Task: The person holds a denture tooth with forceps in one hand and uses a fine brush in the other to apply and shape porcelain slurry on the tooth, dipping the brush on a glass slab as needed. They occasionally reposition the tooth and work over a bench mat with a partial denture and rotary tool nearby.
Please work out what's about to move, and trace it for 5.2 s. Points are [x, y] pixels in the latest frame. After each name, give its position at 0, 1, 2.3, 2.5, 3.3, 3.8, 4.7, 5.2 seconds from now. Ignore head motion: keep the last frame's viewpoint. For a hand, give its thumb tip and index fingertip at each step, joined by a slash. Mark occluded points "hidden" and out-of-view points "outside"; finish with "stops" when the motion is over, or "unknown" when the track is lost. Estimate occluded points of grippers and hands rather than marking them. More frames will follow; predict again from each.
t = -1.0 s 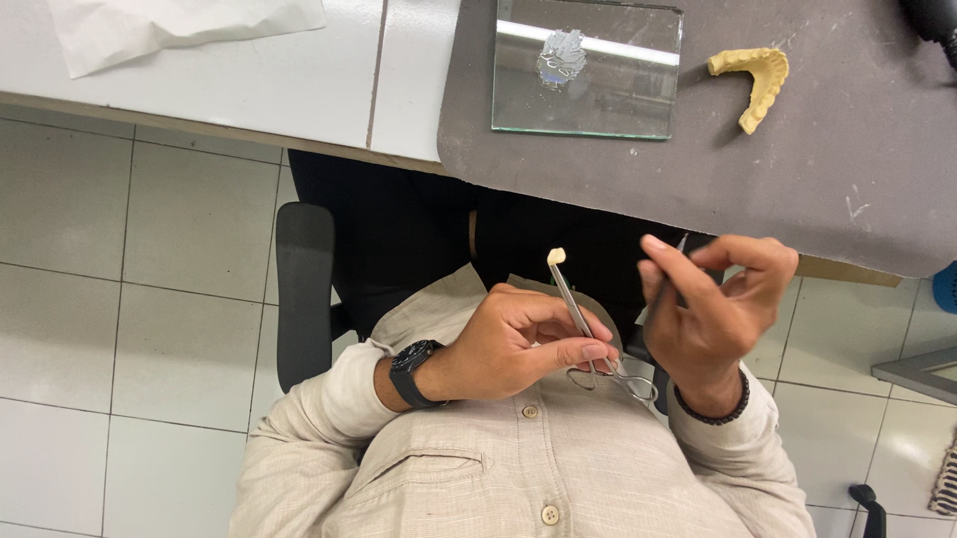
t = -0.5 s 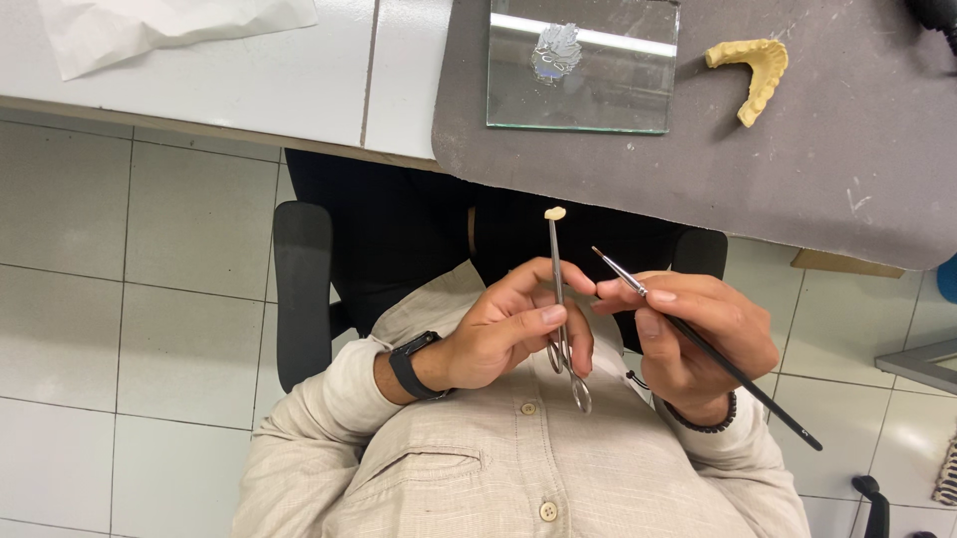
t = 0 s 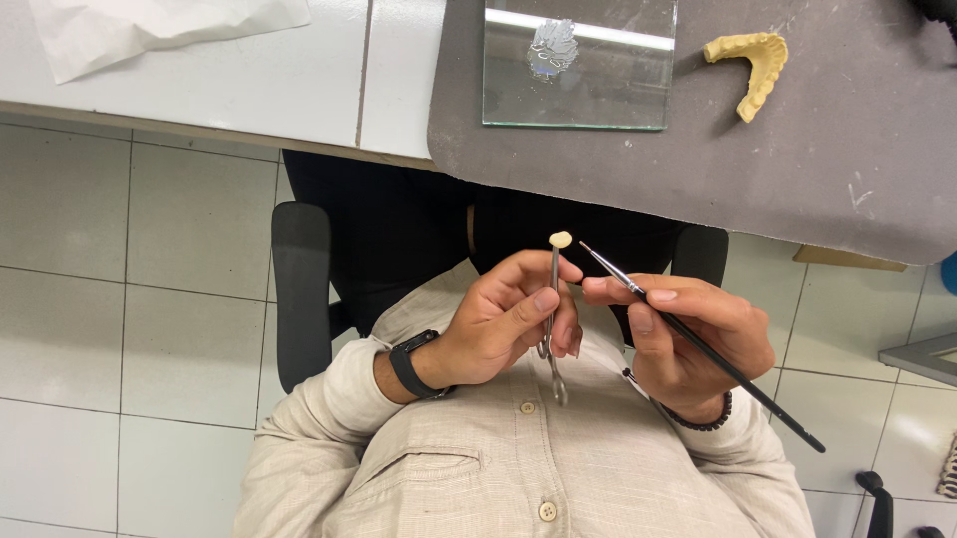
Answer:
metal forceps: [553, 320] [555, 322] [556, 322] [556, 323] [557, 364] [557, 353] [557, 382] [538, 379]
fine black-handled brush: [700, 345] [699, 349] [701, 347] [701, 352] [785, 315] [688, 303] [817, 289] [740, 14]
small ivory denture tooth: [561, 239] [554, 237] [557, 238] [557, 239] [565, 278] [535, 259] [534, 290] [517, 292]
left hand: [542, 295]/[573, 283] [542, 291]/[566, 290] [543, 291]/[567, 291] [542, 290]/[569, 289] [549, 323]/[564, 333] [552, 347]/[563, 362] [549, 379]/[557, 394] [529, 374]/[542, 388]
right hand: [644, 297]/[658, 282] [625, 287]/[639, 279] [628, 288]/[643, 277] [626, 289]/[642, 278] [729, 273]/[752, 254] [650, 277]/[670, 262] [702, 233]/[713, 213] [653, 25]/[642, 38]

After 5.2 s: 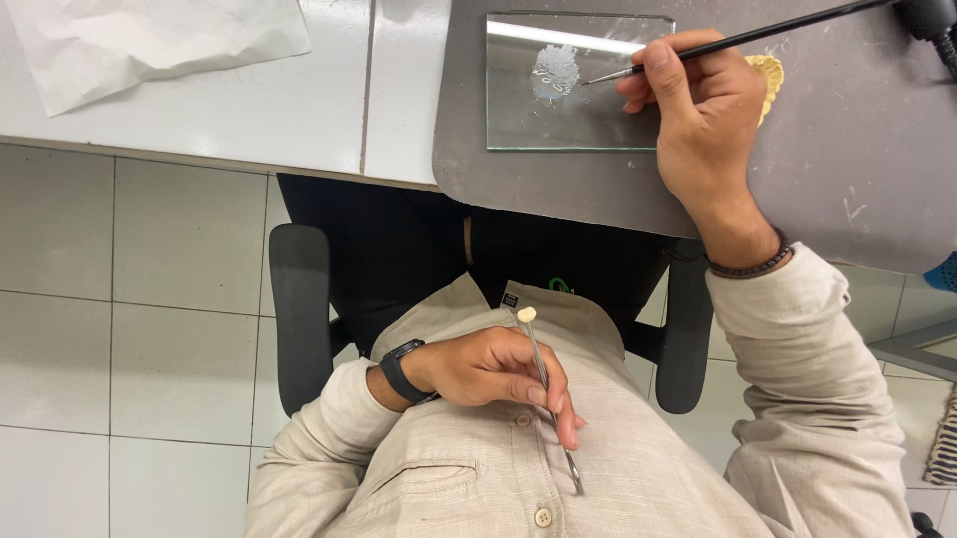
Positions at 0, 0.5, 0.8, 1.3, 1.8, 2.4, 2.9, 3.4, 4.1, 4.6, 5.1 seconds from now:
fine black-handled brush: [740, 39] [755, 45] [752, 44] [712, 325] [687, 383] [680, 384] [681, 387] [681, 387] [680, 392] [760, 328] [557, 333]
left hand: [541, 396]/[556, 410] [534, 391]/[549, 405] [534, 389]/[547, 406] [535, 388]/[560, 385] [538, 401]/[550, 403] [537, 402]/[553, 402] [537, 404]/[553, 402] [536, 404]/[554, 402] [538, 406]/[555, 404] [537, 393]/[553, 408] [547, 397]/[564, 405]
right hand: [655, 50]/[643, 60] [645, 62]/[640, 68] [645, 62]/[638, 68] [635, 310]/[638, 296] [596, 348]/[605, 337] [582, 350]/[594, 337] [584, 350]/[594, 339] [584, 351]/[596, 340] [588, 354]/[595, 345] [678, 320]/[701, 294] [586, 300]/[585, 286]

